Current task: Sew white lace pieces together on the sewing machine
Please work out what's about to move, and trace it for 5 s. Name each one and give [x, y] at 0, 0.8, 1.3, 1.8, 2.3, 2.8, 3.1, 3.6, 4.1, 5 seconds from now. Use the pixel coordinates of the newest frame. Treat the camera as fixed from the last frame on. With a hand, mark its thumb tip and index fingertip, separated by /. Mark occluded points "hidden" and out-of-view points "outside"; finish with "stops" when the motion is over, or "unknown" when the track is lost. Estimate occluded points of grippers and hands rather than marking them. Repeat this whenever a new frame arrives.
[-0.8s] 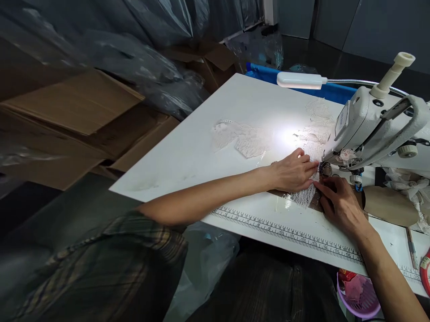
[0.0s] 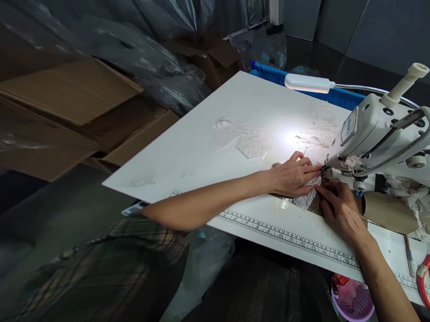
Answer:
white lace piece: [306, 193] [308, 193] [311, 188] [312, 178] [315, 177] [316, 178] [315, 176] [315, 169] [314, 162] [314, 151]
left hand: [313, 186]/[318, 178] [313, 189]/[316, 186] [318, 181]/[319, 175] [313, 168]/[320, 164] [314, 193]/[314, 190] [316, 189]/[309, 189] [315, 192]/[308, 191] [309, 195]/[310, 190] [310, 194]/[313, 183] [313, 191]/[319, 174]
right hand: [324, 197]/[313, 186] [324, 196]/[314, 183] [325, 192]/[317, 178] [335, 191]/[328, 174] [334, 190]/[327, 178] [332, 190]/[325, 180] [325, 195]/[315, 183] [325, 189]/[317, 178] [325, 192]/[317, 178] [344, 174]/[332, 182]

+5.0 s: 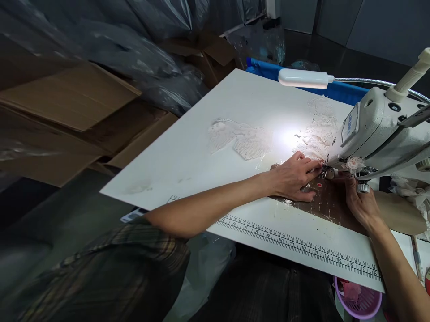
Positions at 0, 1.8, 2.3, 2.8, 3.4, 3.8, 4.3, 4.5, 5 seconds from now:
white lace piece: [239, 140] [237, 135] [236, 136] [259, 160] [309, 219] [325, 198] [313, 195] [296, 193] [299, 193]
left hand: [314, 192]/[320, 175] [218, 118]/[221, 120] [222, 121]/[226, 119] [268, 155]/[267, 161] [298, 187]/[292, 178] [307, 194]/[314, 187] [309, 195]/[314, 175] [305, 188]/[302, 162] [297, 183]/[296, 159]

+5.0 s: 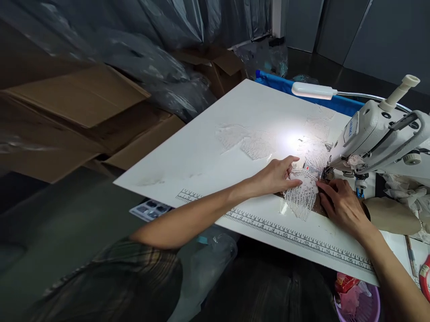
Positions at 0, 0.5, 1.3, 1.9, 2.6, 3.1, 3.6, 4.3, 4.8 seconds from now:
left hand: [300, 183]/[299, 161] [299, 182]/[297, 164] [300, 183]/[298, 164] [301, 173]/[300, 171] [301, 198]/[300, 200] [297, 205]/[294, 207] [312, 195]/[312, 187] [315, 187]/[319, 177] [316, 188]/[320, 179]
right hand: [322, 193]/[315, 183] [324, 194]/[314, 183] [321, 205]/[309, 197] [321, 205]/[309, 197] [321, 204]/[309, 197] [321, 204]/[309, 197] [322, 203]/[309, 196] [323, 200]/[314, 190] [324, 198]/[314, 190]

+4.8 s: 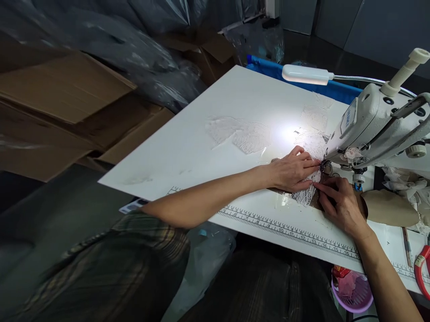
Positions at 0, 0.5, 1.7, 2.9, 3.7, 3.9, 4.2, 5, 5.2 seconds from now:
white lace piece: [306, 186] [305, 187] [309, 172] [311, 173] [315, 172] [315, 173] [315, 173] [313, 162] [313, 160]
left hand: [312, 181]/[317, 172] [313, 180]/[313, 179] [310, 152]/[315, 149] [315, 176]/[316, 177] [313, 184]/[308, 186] [312, 185]/[308, 186] [311, 183]/[305, 187] [308, 191]/[311, 185] [308, 189]/[312, 181]
right hand: [321, 191]/[311, 183] [322, 191]/[311, 183] [337, 185]/[331, 174] [321, 188]/[314, 180] [328, 188]/[317, 175] [327, 187]/[316, 175] [327, 188]/[316, 175] [325, 185]/[314, 173] [326, 184]/[316, 172]

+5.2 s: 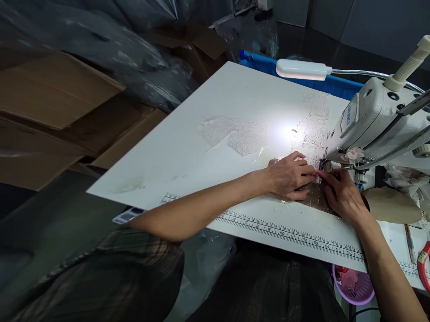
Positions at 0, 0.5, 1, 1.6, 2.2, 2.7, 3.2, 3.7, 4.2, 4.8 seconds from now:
white lace piece: [313, 160] [311, 154] [311, 148] [309, 144] [303, 143] [313, 145] stops
white lace piece: [232, 135] [232, 135] [232, 135] [232, 135] [232, 135] [237, 136] [252, 137] [310, 245] [315, 189] [318, 191]
left hand: [308, 189]/[313, 181] [309, 188]/[316, 178] [312, 187]/[317, 172] [312, 186]/[322, 164] [315, 182]/[316, 151] [259, 133]/[254, 135] [240, 131]/[233, 143] [297, 220]/[296, 196] [305, 162]/[308, 156] [310, 176]/[318, 171]
right hand: [327, 184]/[316, 171] [326, 187]/[315, 176] [333, 184]/[325, 174] [329, 184]/[328, 172] [326, 191]/[324, 171] [326, 187]/[327, 170] [320, 200]/[313, 185] [298, 248]/[308, 248] [334, 184]/[332, 180] [338, 193]/[341, 189]

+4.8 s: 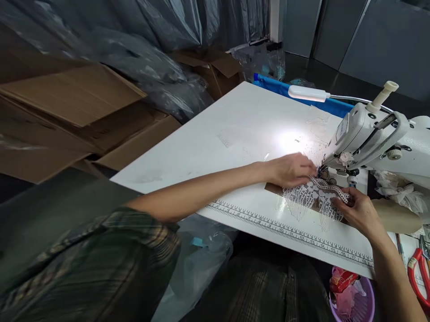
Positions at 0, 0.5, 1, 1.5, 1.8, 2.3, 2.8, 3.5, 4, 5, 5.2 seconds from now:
white lace piece: [316, 194] [302, 193] [299, 192] [296, 194] [296, 193] [295, 194] [295, 194] [303, 190] stops
left hand: [308, 180]/[316, 177] [311, 186]/[312, 172] [298, 184]/[301, 168] [296, 186]/[298, 172] [298, 184]/[298, 170] [299, 182]/[297, 170] [300, 176]/[301, 172] [312, 181]/[316, 179] [310, 182]/[318, 179] [312, 181]/[313, 184] [311, 185]/[313, 182]
right hand: [333, 196]/[336, 194] [311, 183]/[312, 181] [315, 192]/[309, 181] [316, 193]/[308, 181] [319, 195]/[310, 183] [316, 205]/[304, 196] [316, 205]/[304, 197] [318, 196]/[310, 185] stops

